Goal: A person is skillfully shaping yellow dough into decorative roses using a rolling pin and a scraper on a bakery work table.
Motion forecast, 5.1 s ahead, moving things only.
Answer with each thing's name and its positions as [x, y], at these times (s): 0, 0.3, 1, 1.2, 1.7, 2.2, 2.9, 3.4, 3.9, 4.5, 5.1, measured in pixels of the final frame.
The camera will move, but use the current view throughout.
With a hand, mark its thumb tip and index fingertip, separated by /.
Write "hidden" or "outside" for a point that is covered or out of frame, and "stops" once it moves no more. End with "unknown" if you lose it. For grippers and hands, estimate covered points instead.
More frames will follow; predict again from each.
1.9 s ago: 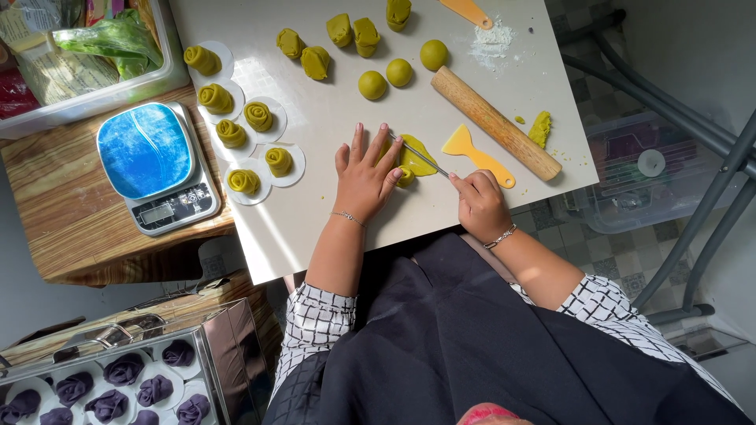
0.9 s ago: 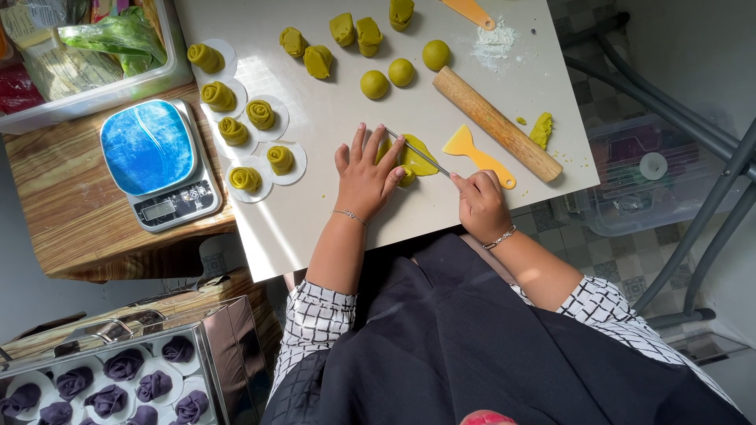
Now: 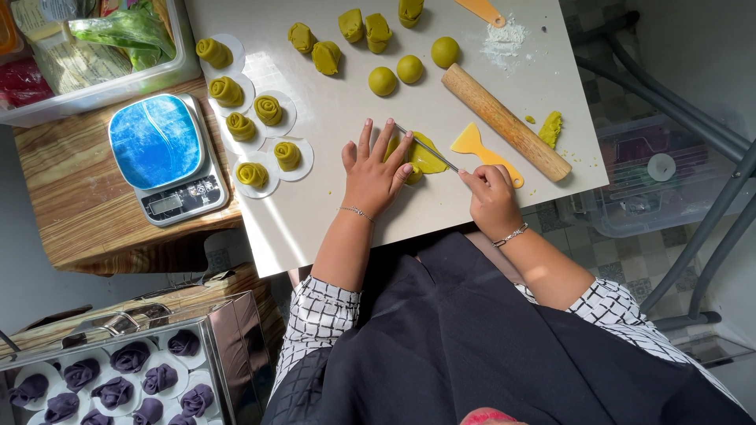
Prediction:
left hand: [410, 165]/[411, 137] [410, 164]/[413, 136] [411, 159]/[414, 130] [412, 158]/[416, 129] [411, 163]/[410, 135] [408, 163]/[406, 142] [412, 170]/[405, 152] [415, 170]/[414, 139] [416, 171]/[409, 137] [415, 163]/[412, 130] [417, 160]/[414, 131]

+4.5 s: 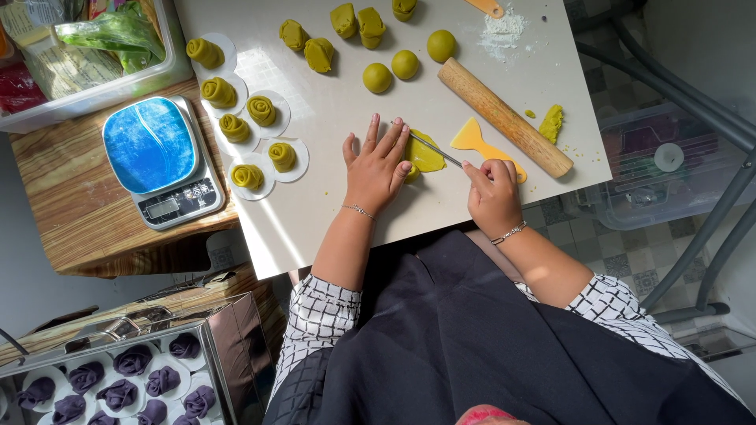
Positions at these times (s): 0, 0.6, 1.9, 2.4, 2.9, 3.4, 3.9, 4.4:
thin metal rod: [439, 151] [442, 152] [430, 153] [433, 166] stops
left hand: [410, 163]/[407, 128] [413, 160]/[409, 129] [406, 170]/[404, 145] stops

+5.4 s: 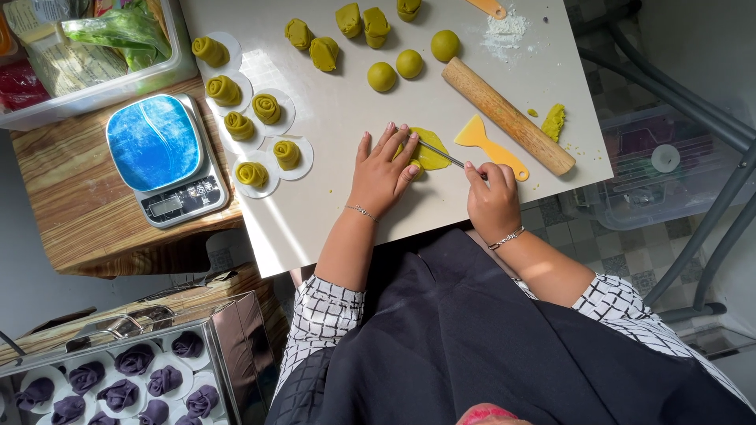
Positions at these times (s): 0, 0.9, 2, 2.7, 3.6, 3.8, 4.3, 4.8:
thin metal rod: [442, 153] [441, 157] [440, 149] [443, 144] [446, 141] [447, 141] [462, 124] [436, 139]
left hand: [417, 168]/[418, 136] [416, 167]/[414, 142] [422, 171]/[419, 138] [423, 162]/[419, 128] [424, 157]/[423, 123] [420, 152]/[424, 121] [407, 153]/[414, 115] [413, 160]/[415, 137]
right hand: [477, 174]/[468, 166] [479, 178]/[466, 169] [480, 172]/[469, 166] [485, 169]/[470, 157] [486, 168]/[473, 153] [487, 168]/[474, 152] [489, 166]/[482, 154] [479, 170]/[465, 162]

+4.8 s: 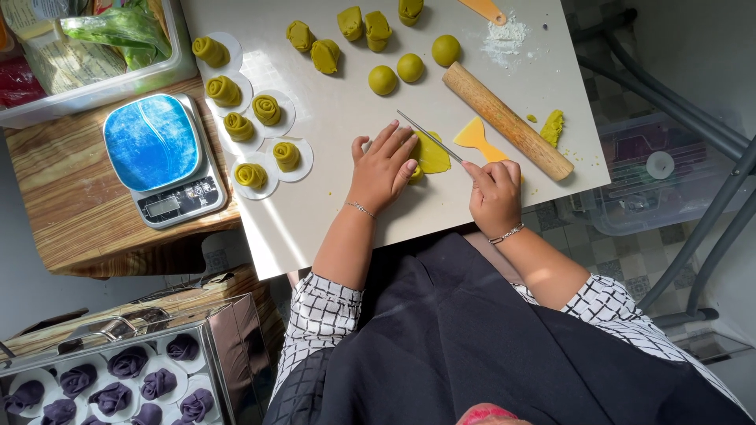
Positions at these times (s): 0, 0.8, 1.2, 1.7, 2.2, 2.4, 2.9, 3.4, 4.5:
thin metal rod: [437, 142] [443, 140] [451, 132] [451, 132] [451, 139] [441, 136] [406, 168] [402, 171] [393, 179]
left hand: [413, 163]/[416, 140] [427, 157]/[427, 124] [412, 151]/[419, 116] [393, 152]/[392, 133] [389, 205]/[364, 177] [404, 216]/[394, 183] [395, 220]/[387, 192] [419, 221]/[401, 199] [445, 214]/[395, 194]
right hand: [479, 173]/[465, 165] [481, 173]/[469, 160] [484, 169]/[479, 156] [477, 166]/[478, 166] [488, 165]/[496, 170] [486, 154]/[492, 159] [427, 141]/[427, 143] [423, 149]/[413, 148] [420, 155]/[397, 159]

